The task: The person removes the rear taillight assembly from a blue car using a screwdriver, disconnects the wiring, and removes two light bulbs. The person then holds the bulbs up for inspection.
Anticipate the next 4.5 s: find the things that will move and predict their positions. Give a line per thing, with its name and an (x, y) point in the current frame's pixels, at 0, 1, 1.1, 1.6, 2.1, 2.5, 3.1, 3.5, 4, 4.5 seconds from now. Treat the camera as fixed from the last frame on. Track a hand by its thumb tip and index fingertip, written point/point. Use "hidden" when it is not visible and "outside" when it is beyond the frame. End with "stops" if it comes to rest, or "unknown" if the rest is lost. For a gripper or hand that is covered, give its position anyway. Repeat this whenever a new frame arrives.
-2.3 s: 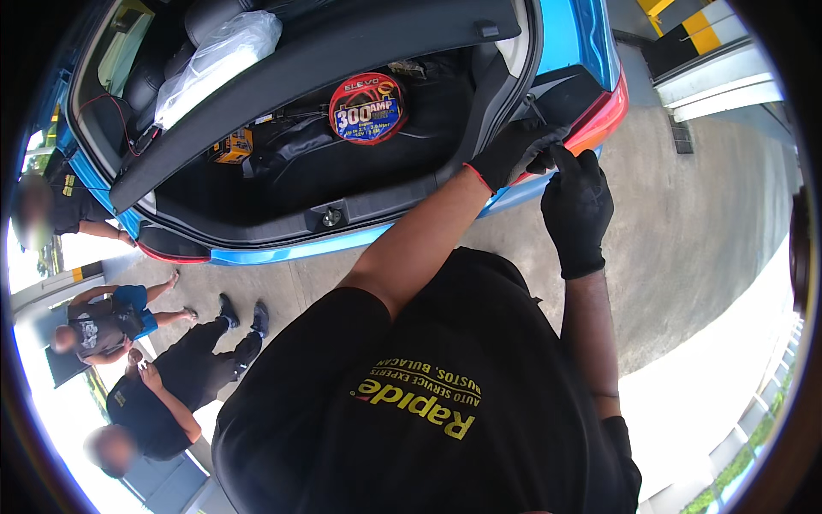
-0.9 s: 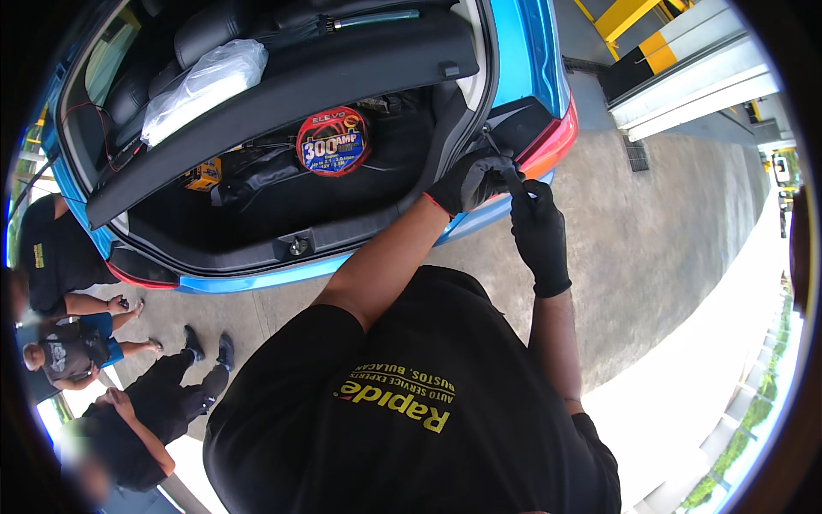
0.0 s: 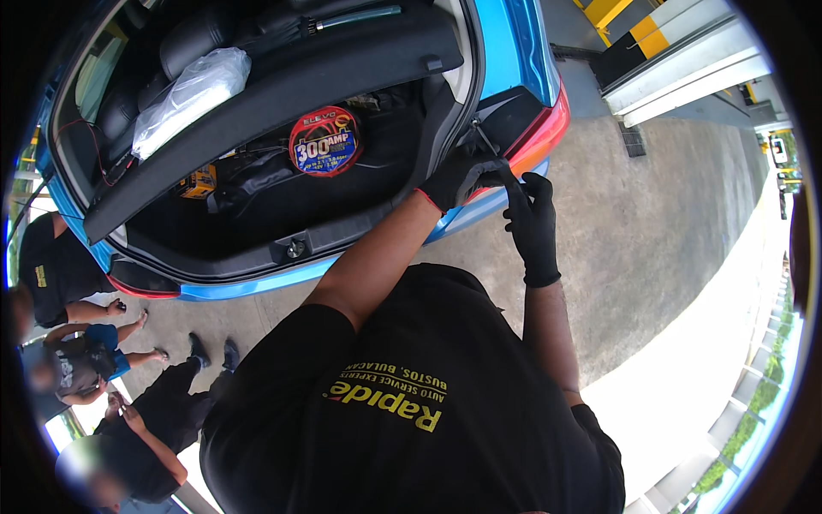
blue-handled screwdriver: (503, 168) (501, 167) (504, 168) (513, 172) (528, 182) (511, 137) (492, 204) (465, 221) stops
left hand: (498, 156)/(500, 151) (479, 134)/(474, 128) (481, 133)/(476, 128) (489, 129)/(483, 128) (507, 116)/(503, 117) outside (451, 38)/(445, 30) (455, 201)/(455, 202) (452, 198)/(453, 197) (461, 187)/(462, 183)
right hand: (511, 185)/(516, 182) (511, 195)/(505, 168) (514, 189)/(511, 169) (517, 189)/(517, 175) (526, 213)/(535, 189) (511, 179)/(515, 148) (499, 223)/(496, 212) (473, 234)/(470, 230) (463, 224)/(457, 232) (472, 231)/(459, 227)

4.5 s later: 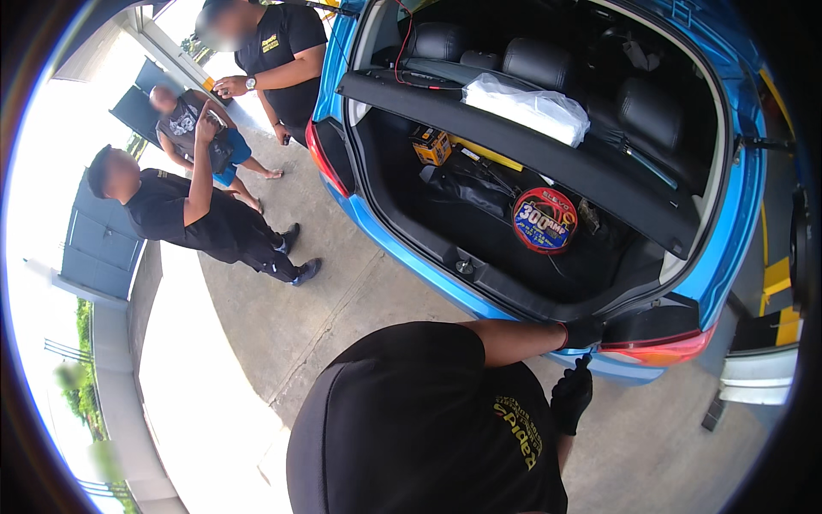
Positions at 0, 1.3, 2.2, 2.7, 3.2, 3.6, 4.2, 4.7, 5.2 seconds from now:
left hand: (601, 335)/(603, 333) (613, 345)/(611, 346) (601, 352)/(599, 360) (598, 353)/(598, 358) (594, 356)/(591, 362) (593, 361)/(591, 364) (596, 352)/(595, 356) (583, 348)/(587, 343) (595, 334)/(598, 327)
right hand: (585, 370)/(578, 361) (594, 367)/(588, 356) (575, 376)/(575, 369) (576, 382)/(576, 378) (576, 377)/(588, 371) (576, 383)/(584, 379) (584, 374)/(586, 369) stops

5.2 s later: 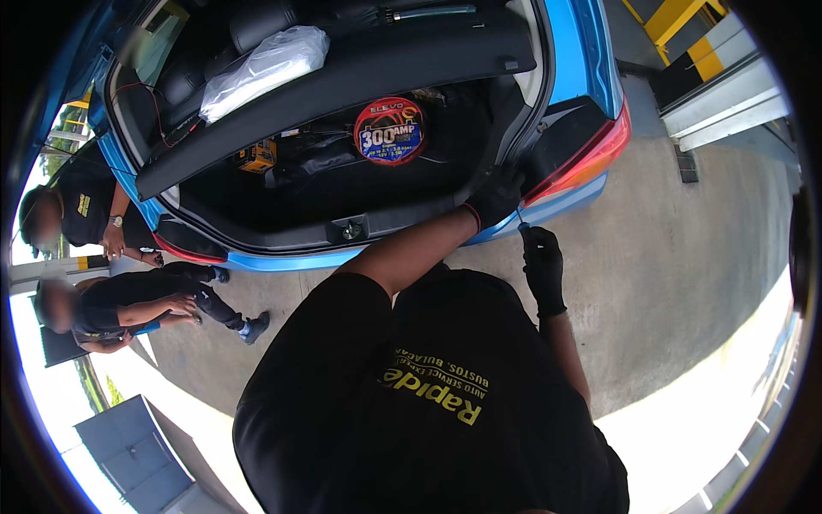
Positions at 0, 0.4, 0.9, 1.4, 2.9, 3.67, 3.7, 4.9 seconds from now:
blue-handled screwdriver: (523, 225) (544, 239) (562, 268) (580, 271) (568, 133) (561, 129) (560, 130) (548, 139)
right hand: (527, 235)/(528, 235) (550, 249)/(552, 250) (566, 276)/(569, 275) (586, 279)/(589, 277) (589, 124)/(575, 115) (588, 126)/(572, 116) (586, 127)/(571, 118) (572, 135)/(558, 129)

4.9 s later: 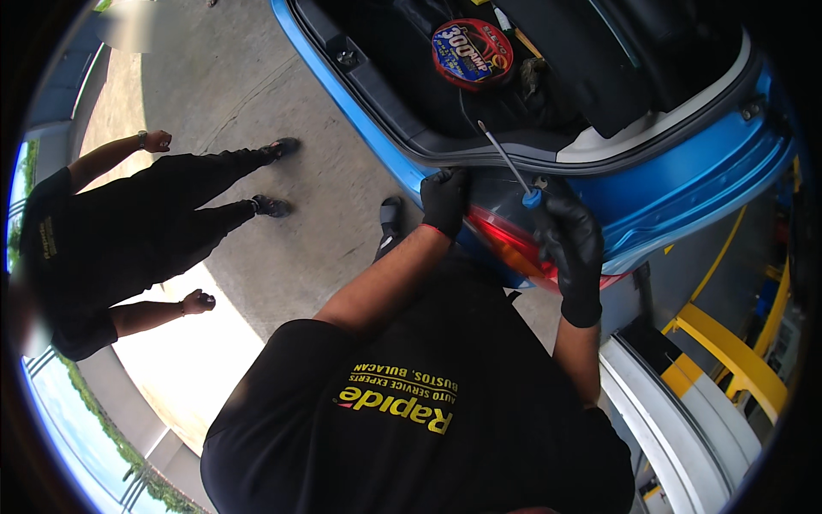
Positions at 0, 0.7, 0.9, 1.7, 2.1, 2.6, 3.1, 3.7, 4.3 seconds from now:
blue-handled screwdriver: (530, 195) (521, 204) (517, 203) (515, 201) (517, 203) (515, 200) (515, 196) (480, 255) (421, 201)
left hand: (464, 173)/(468, 177) (462, 176)/(468, 171) (466, 178)/(467, 179) (464, 172)/(470, 183) (470, 170)/(474, 183) (469, 164)/(473, 178) (475, 176)/(477, 167) (463, 182)/(469, 174) (445, 173)/(450, 170)
right hand: (548, 223)/(547, 204) (537, 238)/(541, 214) (535, 236)/(539, 211) (534, 233)/(537, 205) (535, 227)/(537, 208) (538, 219)/(540, 207) (536, 213)/(538, 197) (486, 278)/(480, 262) (409, 215)/(409, 205)

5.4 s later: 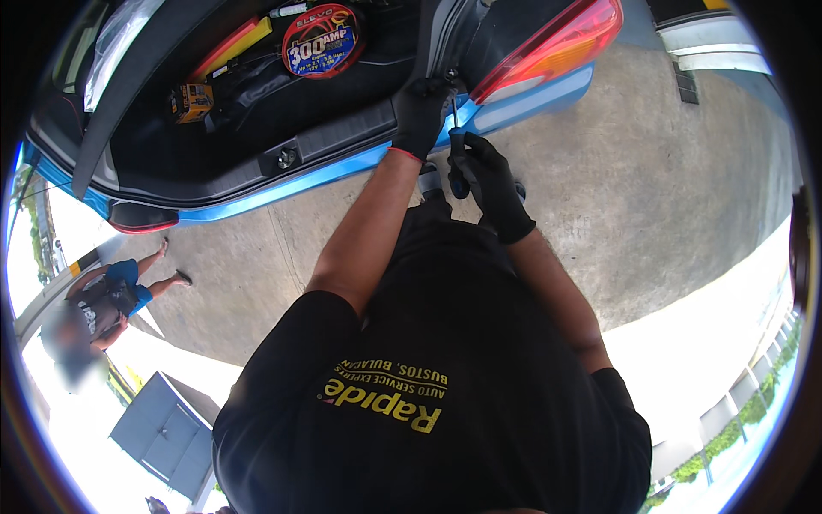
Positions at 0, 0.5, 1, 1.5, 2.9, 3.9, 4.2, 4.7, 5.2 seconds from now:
blue-handled screwdriver: (456, 131) (459, 133) (462, 135) (465, 141) (651, 96) outside outside (362, 77) (367, 71)
small metal screw: hidden hidden hidden hidden (650, 44) hidden hidden hidden outside
left hand: (453, 91)/(449, 87) (461, 96)/(466, 96) (448, 97)/(452, 88) (451, 91)/(453, 76) (466, 85)/(447, 85) (454, 73)/(458, 87) (464, 67)/(453, 66) (474, 71)/(468, 72) (461, 81)/(462, 73)
right hand: (457, 156)/(456, 140) (461, 134)/(449, 134) (454, 144)/(460, 129) (465, 155)/(473, 138) (642, 99)/(637, 86) unknown

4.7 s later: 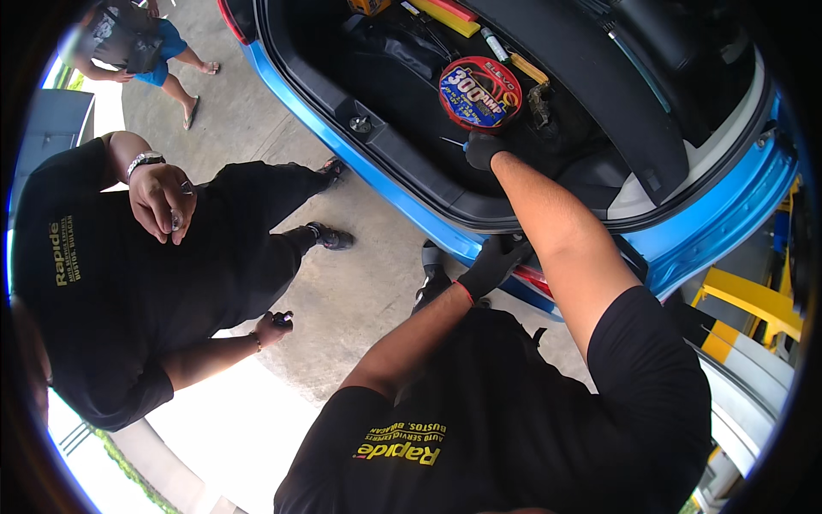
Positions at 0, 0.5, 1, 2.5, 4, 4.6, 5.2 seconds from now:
red taillight assembly: (529, 274) (529, 274) (560, 276) (560, 270) (563, 277) (562, 281) (540, 298)
left hand: (528, 247)/(523, 238) (515, 241)/(520, 236) (504, 230)/(505, 226) (495, 234)/(502, 225) (490, 237)/(486, 232) (490, 251)/(485, 244) (475, 256)/(480, 244)
right hand: (466, 147)/(472, 141) (433, 219)/(426, 191) (647, 285)/(651, 270) (604, 311)/(630, 299) (671, 285)/(677, 266) (667, 289)/(675, 266) (649, 301)/(662, 276)

